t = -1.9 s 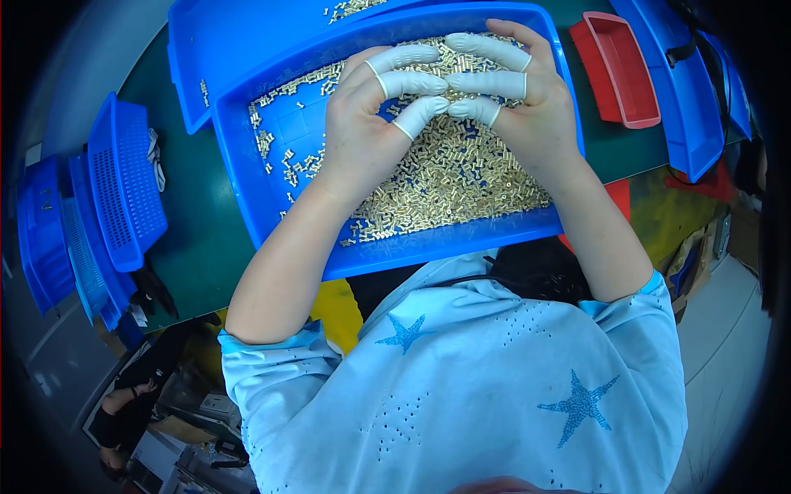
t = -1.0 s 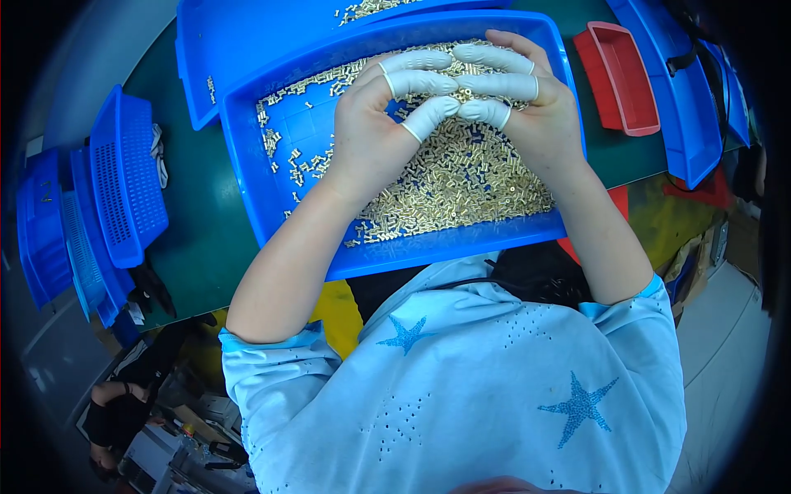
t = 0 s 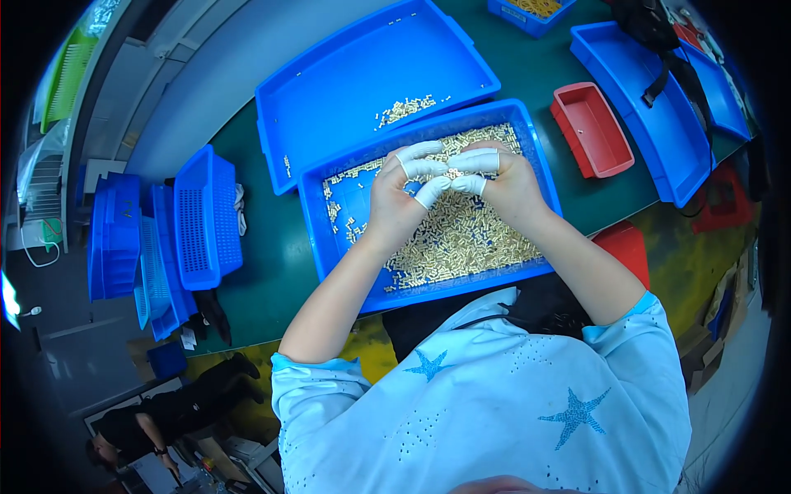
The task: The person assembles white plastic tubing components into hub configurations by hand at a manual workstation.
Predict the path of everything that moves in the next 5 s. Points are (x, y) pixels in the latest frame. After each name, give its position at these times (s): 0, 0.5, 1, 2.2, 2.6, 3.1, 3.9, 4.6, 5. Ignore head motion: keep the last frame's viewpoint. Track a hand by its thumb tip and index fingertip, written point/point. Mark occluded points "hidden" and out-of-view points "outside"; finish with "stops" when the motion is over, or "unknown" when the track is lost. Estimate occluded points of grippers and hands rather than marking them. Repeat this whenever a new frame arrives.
bunch of small brass tubes: (452, 174) (439, 150) (409, 107) hidden hidden hidden hidden hidden hidden
left hand: (447, 183)/(444, 170) (430, 159)/(428, 147) (400, 99)/(392, 82) (441, 189)/(439, 178) (443, 182)/(443, 174) stops
right hand: (453, 186)/(452, 164) (444, 159)/(438, 139) (420, 99)/(416, 75) (462, 187)/(459, 175) (458, 185)/(454, 173) (462, 184)/(452, 169) (464, 181)/(454, 164) stops

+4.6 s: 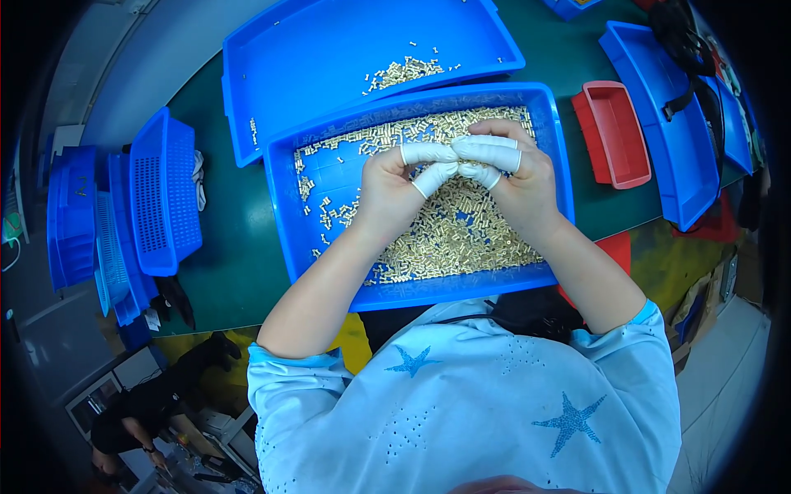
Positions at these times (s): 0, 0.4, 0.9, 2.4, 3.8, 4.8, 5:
bunch of small brass tubes: (460, 162) (459, 158) (464, 157) (463, 152) (401, 126) hidden hidden
left hand: (450, 172)/(450, 155) (448, 170)/(451, 154) (453, 169)/(454, 152) (458, 168)/(457, 149) (419, 129)/(412, 111) (438, 179)/(438, 163) (440, 173)/(436, 161)
right hand: (464, 170)/(459, 146) (466, 164)/(458, 141) (468, 161)/(461, 139) (467, 158)/(461, 135) (449, 47)/(451, 39) (461, 177)/(458, 161) (459, 174)/(458, 159)

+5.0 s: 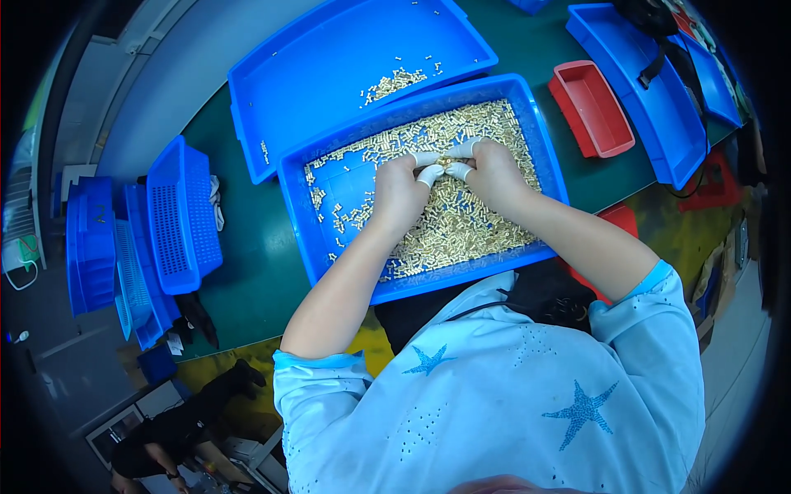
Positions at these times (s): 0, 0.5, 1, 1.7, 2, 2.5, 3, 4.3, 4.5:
bunch of small brass tubes: (445, 162) (448, 157) (452, 161) (456, 163) (456, 161) (460, 160) (461, 155) stops
left hand: (438, 172)/(434, 162) (441, 164)/(439, 155) (440, 170)/(440, 155) (446, 174)/(444, 156) (445, 172)/(442, 156) (447, 171)/(447, 155) (450, 169)/(448, 152) (454, 163)/(456, 148) (454, 162)/(455, 146)
right hand: (456, 170)/(453, 157) (453, 165)/(450, 154) (457, 166)/(451, 144) (461, 168)/(455, 146) (458, 171)/(452, 146) (463, 166)/(455, 142) (462, 169)/(455, 142) (470, 163)/(464, 142) (467, 159)/(462, 138)

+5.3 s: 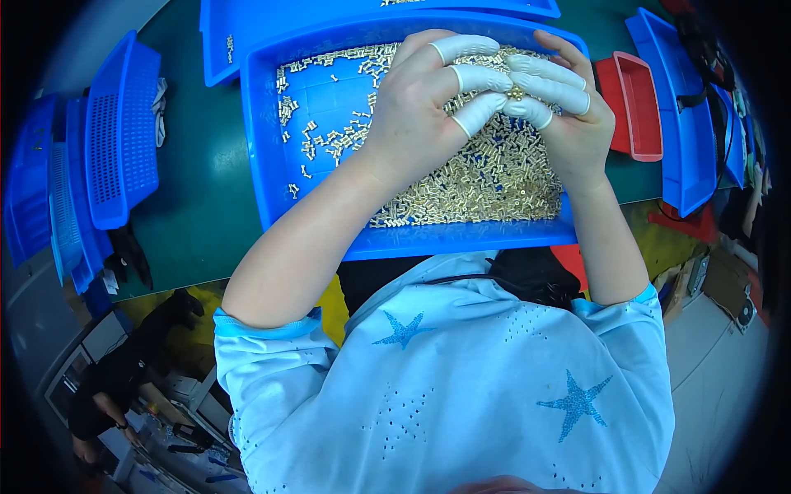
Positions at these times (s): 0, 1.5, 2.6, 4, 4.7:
bunch of small brass tubes: (514, 94) (505, 93) (500, 93) (498, 97) (500, 103)
left hand: (495, 101)/(504, 80) (482, 101)/(493, 81) (477, 99)/(489, 80) (481, 107)/(489, 85) (485, 113)/(494, 92)

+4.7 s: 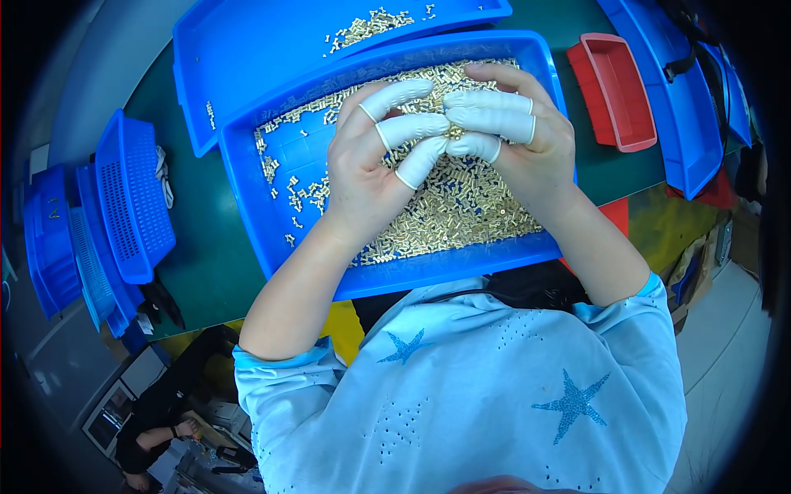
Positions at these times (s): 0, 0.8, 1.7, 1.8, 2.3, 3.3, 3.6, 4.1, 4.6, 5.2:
bunch of small brass tubes: (454, 132) (456, 131) (459, 136) (459, 136) (455, 127) (435, 113) (365, 7) hidden hidden hidden
left hand: (441, 145)/(443, 124) (444, 145)/(443, 125) (445, 150)/(447, 125) (445, 149)/(447, 124) (442, 142)/(441, 122) (425, 129)/(424, 114) (361, 19)/(354, 8) (415, 187)/(389, 129) (420, 150)/(418, 130) (424, 140)/(422, 129)
right hand: (458, 143)/(453, 109) (460, 144)/(456, 109) (461, 146)/(458, 115) (460, 146)/(456, 116) (456, 142)/(453, 106) (432, 125)/(430, 101) (366, 13)/(368, 1) (453, 173)/(445, 114) (448, 149)/(442, 130) (437, 144)/(432, 129)

